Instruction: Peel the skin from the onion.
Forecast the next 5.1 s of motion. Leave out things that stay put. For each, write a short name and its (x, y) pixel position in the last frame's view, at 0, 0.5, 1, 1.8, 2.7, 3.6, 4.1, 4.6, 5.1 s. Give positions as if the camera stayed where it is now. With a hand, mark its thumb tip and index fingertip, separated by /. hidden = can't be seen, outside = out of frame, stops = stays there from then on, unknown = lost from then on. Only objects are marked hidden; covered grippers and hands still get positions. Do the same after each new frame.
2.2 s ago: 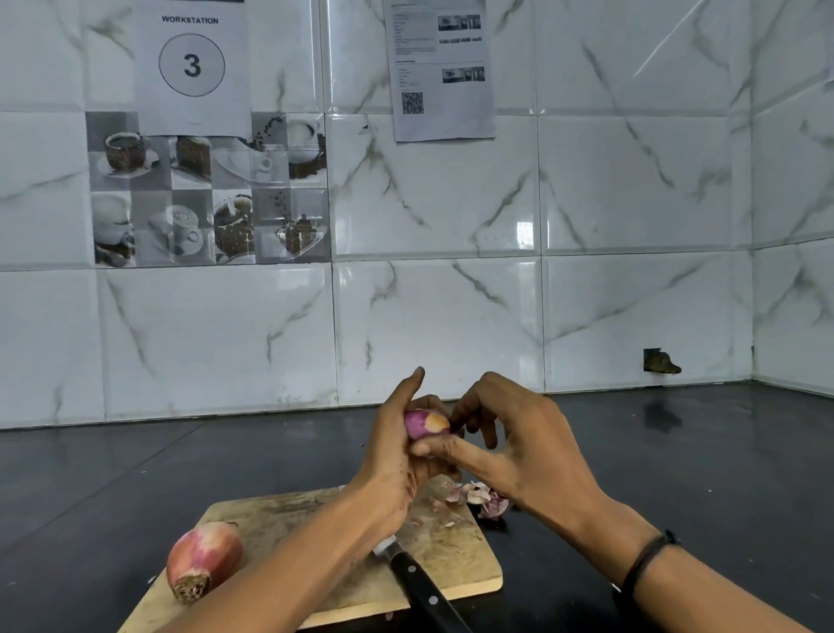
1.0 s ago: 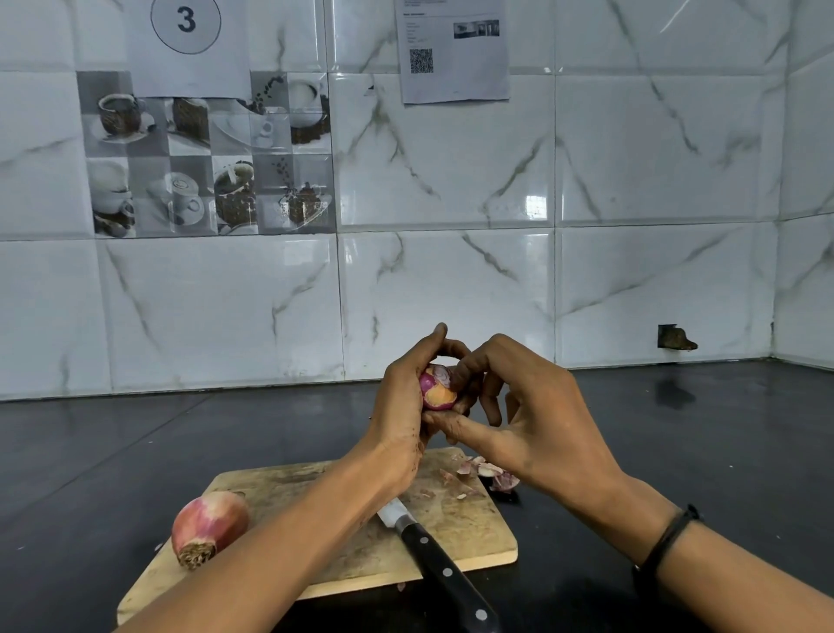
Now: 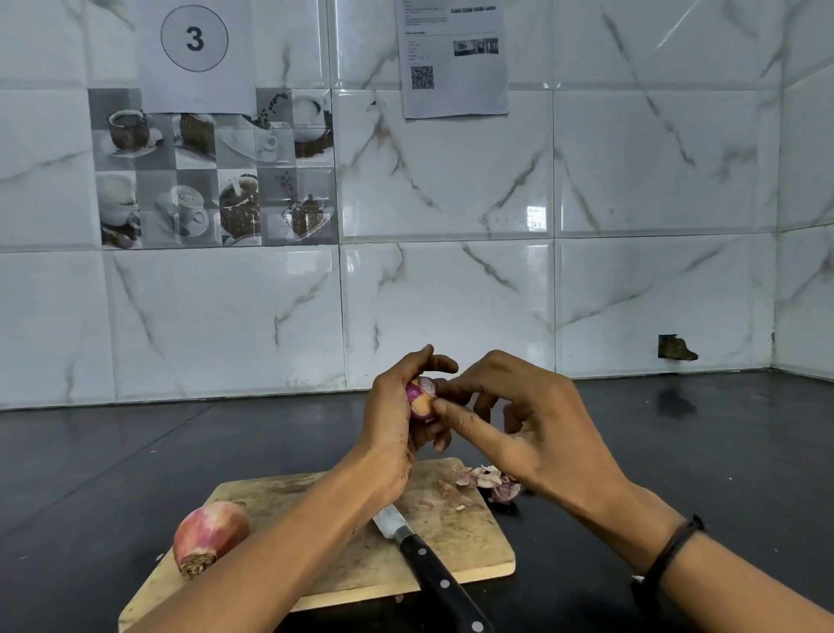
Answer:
small purple onion: (421, 397) (432, 417) (433, 407) (438, 426) (435, 406) (446, 410) (429, 417) (441, 413) (428, 415)
left hand: (433, 351)/(457, 372) (444, 373)/(462, 401) (446, 369)/(464, 393) (442, 394)/(467, 417) (415, 362)/(450, 397) (432, 354)/(454, 401) (422, 369)/(444, 405) (449, 367)/(460, 399) (424, 363)/(451, 409)
right hand: (437, 407)/(438, 390) (440, 443)/(453, 415) (445, 427)/(453, 397) (441, 454)/(459, 425) (444, 414)/(452, 431) (477, 384)/(484, 397) (437, 419)/(431, 404) (497, 381)/(484, 400) (484, 401)/(481, 398)

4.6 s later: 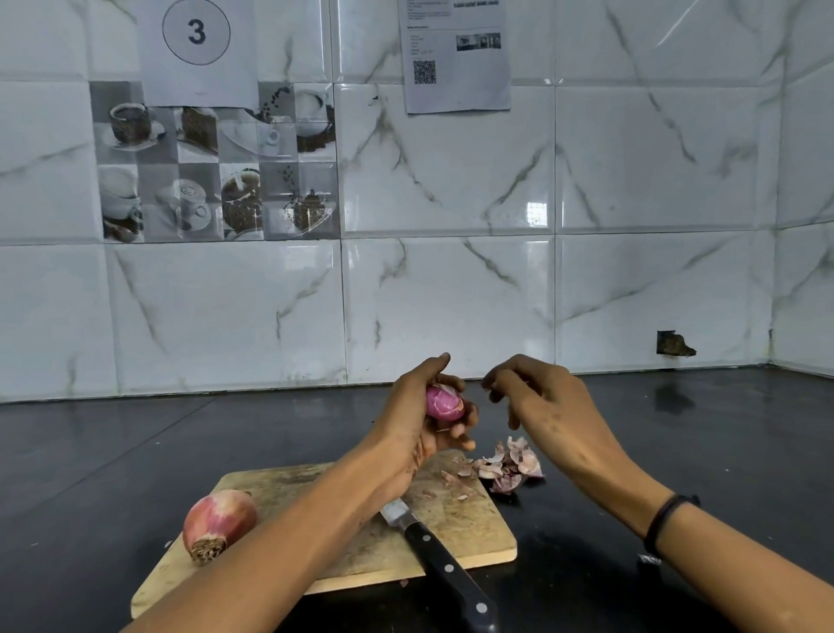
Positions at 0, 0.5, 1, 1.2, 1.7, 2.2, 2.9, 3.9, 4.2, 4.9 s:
small purple onion: (444, 405) (432, 407) (425, 404) (420, 401) (429, 413) (427, 403) (428, 411) (423, 419) (431, 431) (435, 394)
left hand: (452, 360)/(463, 392) (428, 356)/(455, 401) (413, 356)/(438, 389) (411, 359)/(435, 390) (419, 364)/(441, 398) (416, 360)/(439, 391) (420, 371)/(445, 393) (414, 372)/(438, 407) (421, 392)/(445, 420) (434, 344)/(456, 382)
right hand: (500, 373)/(487, 392) (487, 393)/(484, 390) (439, 425)/(428, 394) (442, 418)/(432, 400) (434, 437)/(436, 415) (436, 425)/(446, 396) (431, 430)/(439, 410) (444, 439)/(429, 422) (436, 463)/(453, 425) (453, 414)/(459, 398)

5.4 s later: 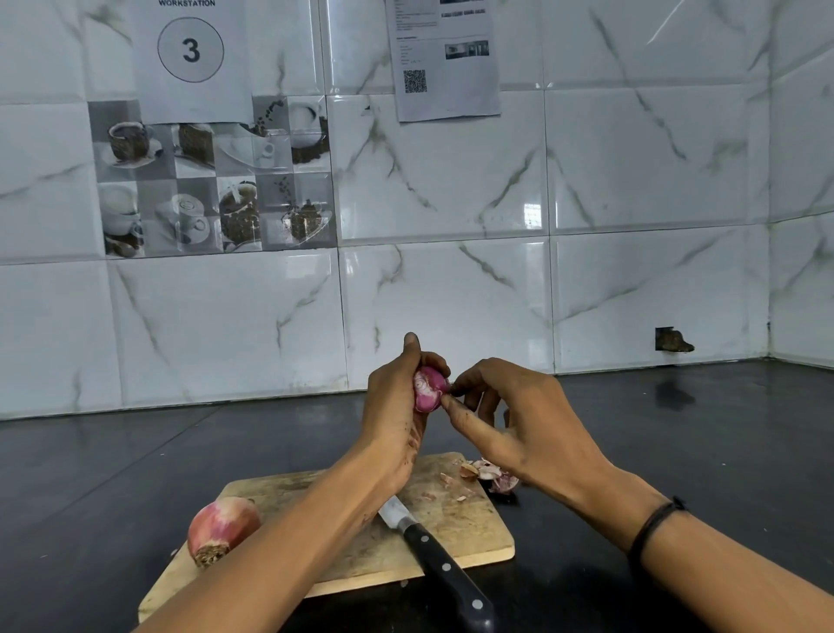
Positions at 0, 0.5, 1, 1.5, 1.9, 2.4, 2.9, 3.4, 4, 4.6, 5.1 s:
small purple onion: (429, 389) (433, 391) (445, 395) (427, 390) (427, 391) (460, 376) (461, 372) (447, 372) (451, 379) (459, 388) (446, 389)
left hand: (415, 334)/(447, 368) (415, 343)/(443, 350) (451, 362)/(460, 359) (437, 360)/(441, 354) (433, 362)/(438, 357) (478, 375)/(484, 358) (492, 391)/(485, 361) (475, 391)/(466, 351) (480, 407)/(468, 362) (490, 409)/(475, 379) (471, 415)/(454, 398)
right hand: (440, 401)/(447, 394) (448, 401)/(446, 396) (443, 399)/(469, 412) (448, 412)/(463, 406) (449, 403)/(434, 379) (482, 368)/(482, 365) (491, 362)/(488, 365) (485, 374)/(486, 379) (498, 398)/(487, 401) (487, 379)/(476, 374) (463, 426)/(438, 362)

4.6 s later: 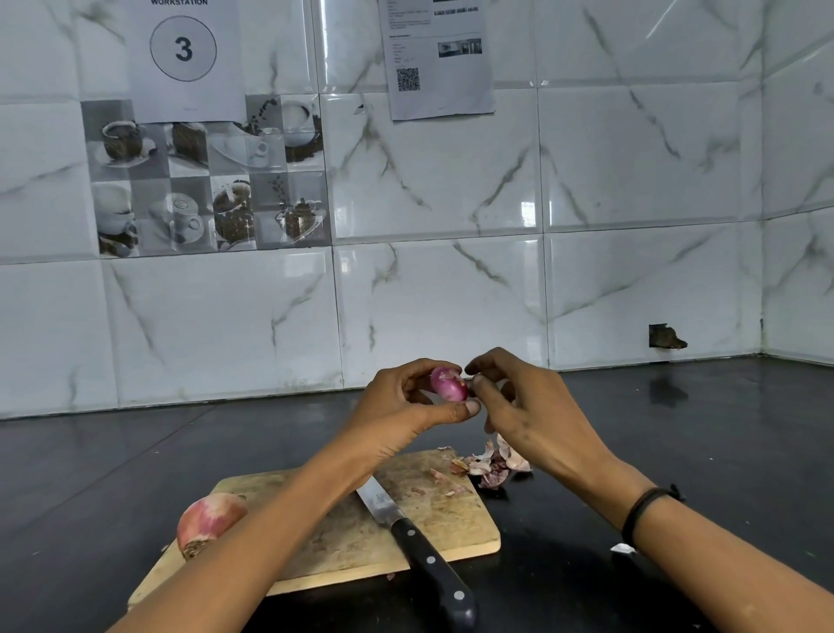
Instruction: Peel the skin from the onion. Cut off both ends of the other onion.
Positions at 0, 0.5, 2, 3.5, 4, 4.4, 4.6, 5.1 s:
small purple onion: (448, 385) (435, 386) (236, 490) hidden (224, 502) stops
larger reddish onion with papery skin: (211, 525) (211, 525) (112, 464) (304, 458) (354, 478) (417, 458) (429, 463) (441, 455)
black-handled kitchen knife: (401, 529) (401, 529) hidden (437, 484) (526, 501) (528, 474) (524, 460) (517, 478)
left hand: (478, 406)/(464, 375) (460, 411)/(443, 395) (168, 491)/(137, 455) (310, 421)/(306, 422) (363, 438)/(354, 437) (430, 463)/(421, 436) (442, 488)/(434, 442) (461, 473)/(446, 429)
right hand: (476, 375)/(465, 371) (451, 422)/(427, 359) (210, 528)/(237, 480) (443, 474)/(453, 502) (537, 490)/(545, 524) (519, 488)/(529, 459) (526, 459)/(522, 491) (529, 469)/(502, 452)

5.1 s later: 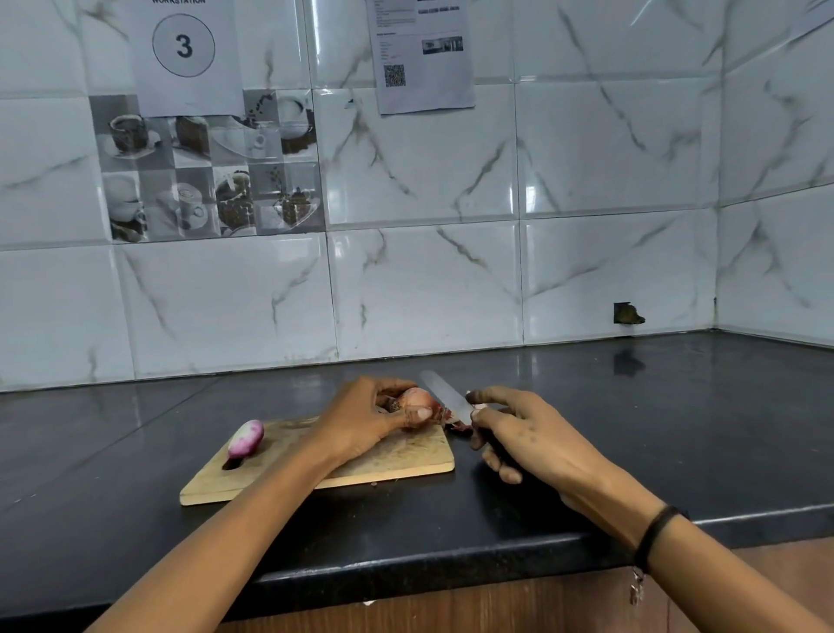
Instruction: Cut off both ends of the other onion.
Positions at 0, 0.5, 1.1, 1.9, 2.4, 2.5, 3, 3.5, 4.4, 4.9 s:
larger reddish onion with papery skin: (417, 405) (415, 404) (416, 403) (417, 402) (417, 403) (416, 403) (416, 403) (404, 399) stops
black-handled kitchen knife: (473, 416) (465, 419) (454, 410) (447, 411) (450, 414) (455, 417) (449, 424) (456, 439) (456, 427) (460, 422)
left hand: (432, 415)/(421, 384) (432, 420)/(416, 389) (426, 410)/(421, 392) (426, 406)/(423, 394) (427, 405)/(425, 393) (426, 405)/(424, 391) (426, 407)/(427, 400) (412, 401)/(411, 396) (407, 435)/(412, 380) (412, 434)/(413, 382)
right hand: (481, 408)/(462, 397) (468, 406)/(452, 391) (460, 403)/(466, 430) (450, 419)/(462, 426) (452, 412)/(467, 430) (453, 408)/(471, 431) (453, 428)/(464, 438) (460, 436)/(475, 449) (453, 428)/(441, 404) (455, 422)/(446, 402)

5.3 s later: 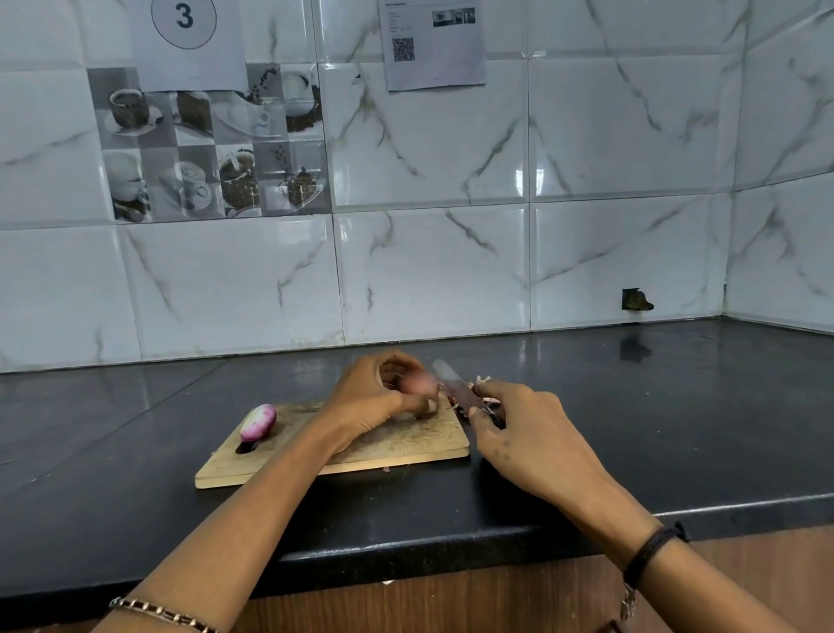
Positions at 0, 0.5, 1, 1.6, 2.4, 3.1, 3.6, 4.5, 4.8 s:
larger reddish onion with papery skin: (417, 385) (418, 380) (415, 385) (414, 384) (421, 383) (416, 383) (400, 367) (397, 346) (407, 349)
black-handled kitchen knife: (478, 409) (483, 402) (465, 402) (456, 396) (449, 391) (447, 404) (446, 411) (440, 404) (429, 427)
left hand: (436, 409)/(425, 372) (434, 408)/(415, 371) (432, 406)/(413, 374) (427, 393)/(426, 367) (418, 397)/(430, 377) (423, 391)/(426, 371) (408, 372)/(410, 355) (404, 369)/(397, 333) (415, 369)/(410, 333)
right hand: (476, 403)/(467, 383) (477, 394)/(469, 377) (464, 402)/(452, 397) (458, 398)/(461, 420) (451, 395)/(460, 392) (452, 412)/(452, 408) (450, 408)/(454, 414) (447, 411)/(444, 399) (418, 391)/(426, 394)

